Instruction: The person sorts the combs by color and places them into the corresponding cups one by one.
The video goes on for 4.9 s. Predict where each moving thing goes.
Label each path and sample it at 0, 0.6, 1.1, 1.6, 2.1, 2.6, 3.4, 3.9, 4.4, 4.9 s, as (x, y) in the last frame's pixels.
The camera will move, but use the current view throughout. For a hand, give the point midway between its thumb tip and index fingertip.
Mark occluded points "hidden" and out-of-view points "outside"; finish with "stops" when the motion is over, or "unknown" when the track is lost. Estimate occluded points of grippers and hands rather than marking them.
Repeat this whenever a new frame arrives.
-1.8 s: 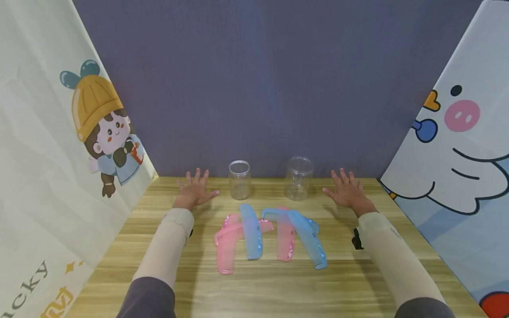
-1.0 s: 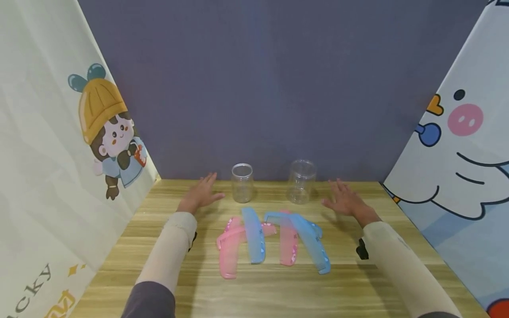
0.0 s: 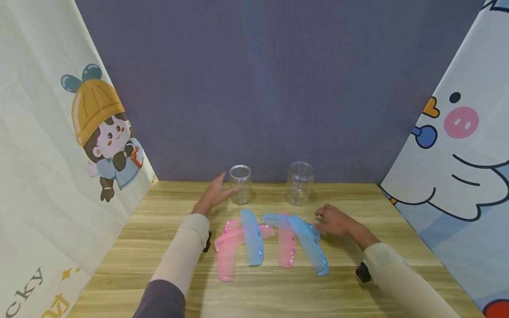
blue plastic comb: (310, 245) (310, 245) (310, 245) (310, 244) (311, 240) (313, 232) (318, 224) (318, 221) (316, 218) (314, 216)
left hand: (231, 181) (238, 176) stops
right hand: (317, 222) (317, 240) (320, 253) (318, 257) (324, 257) (332, 248) (340, 232) (341, 224) (339, 221) (336, 216)

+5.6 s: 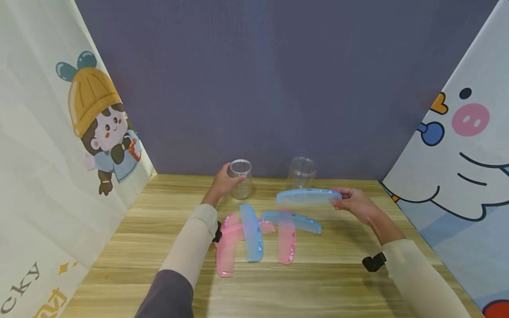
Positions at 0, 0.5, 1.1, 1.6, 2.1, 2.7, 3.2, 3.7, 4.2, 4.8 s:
blue plastic comb: (309, 196) (298, 179) (282, 164) (270, 162) (260, 159) (244, 173) stops
right hand: (334, 197) (322, 178) (305, 163) (290, 158) (281, 150) (283, 161) (294, 179) (304, 190) (309, 202) (311, 220)

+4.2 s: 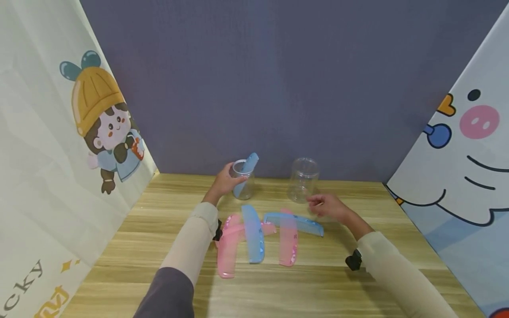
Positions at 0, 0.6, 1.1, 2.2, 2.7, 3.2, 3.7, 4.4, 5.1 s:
blue plastic comb: (295, 222) (295, 222) (295, 221) (297, 220) (297, 217) (297, 214) (297, 209) (296, 193) (286, 179)
right hand: (311, 204) (313, 222) (314, 228) (317, 226) (319, 219) (319, 213) (319, 208) (319, 191) (309, 176)

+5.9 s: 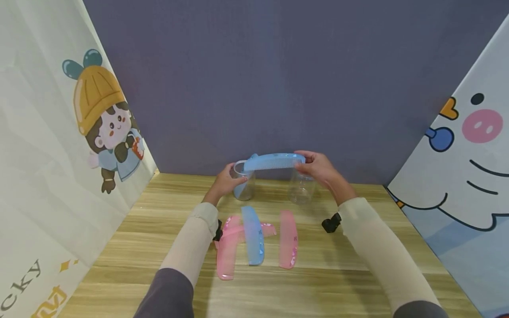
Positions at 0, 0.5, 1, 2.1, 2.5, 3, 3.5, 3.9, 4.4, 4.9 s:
blue plastic comb: (275, 162) (269, 158) (262, 156) (249, 171) stops
right hand: (297, 158) (289, 152) (281, 145) (282, 180) (279, 197) (274, 215) (265, 236) (259, 244) (258, 244) (267, 245)

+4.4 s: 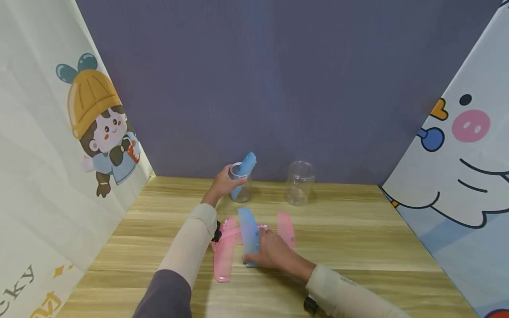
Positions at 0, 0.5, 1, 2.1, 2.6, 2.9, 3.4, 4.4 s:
blue plastic comb: (250, 237) (247, 231) (249, 226) (256, 215) (257, 212) (261, 208) (264, 199) (268, 175)
right hand: (254, 245) (263, 246) (268, 240) (278, 217) (280, 211) (282, 206) (286, 196) (291, 170)

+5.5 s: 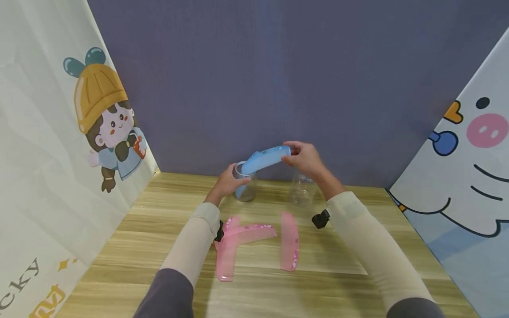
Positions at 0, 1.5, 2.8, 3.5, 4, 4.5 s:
blue plastic comb: (266, 158) (249, 172) stops
left hand: (245, 171) (245, 171) (232, 202) (225, 230) (227, 246) (224, 250)
right hand: (285, 150) (285, 149) (320, 168) (319, 172) stops

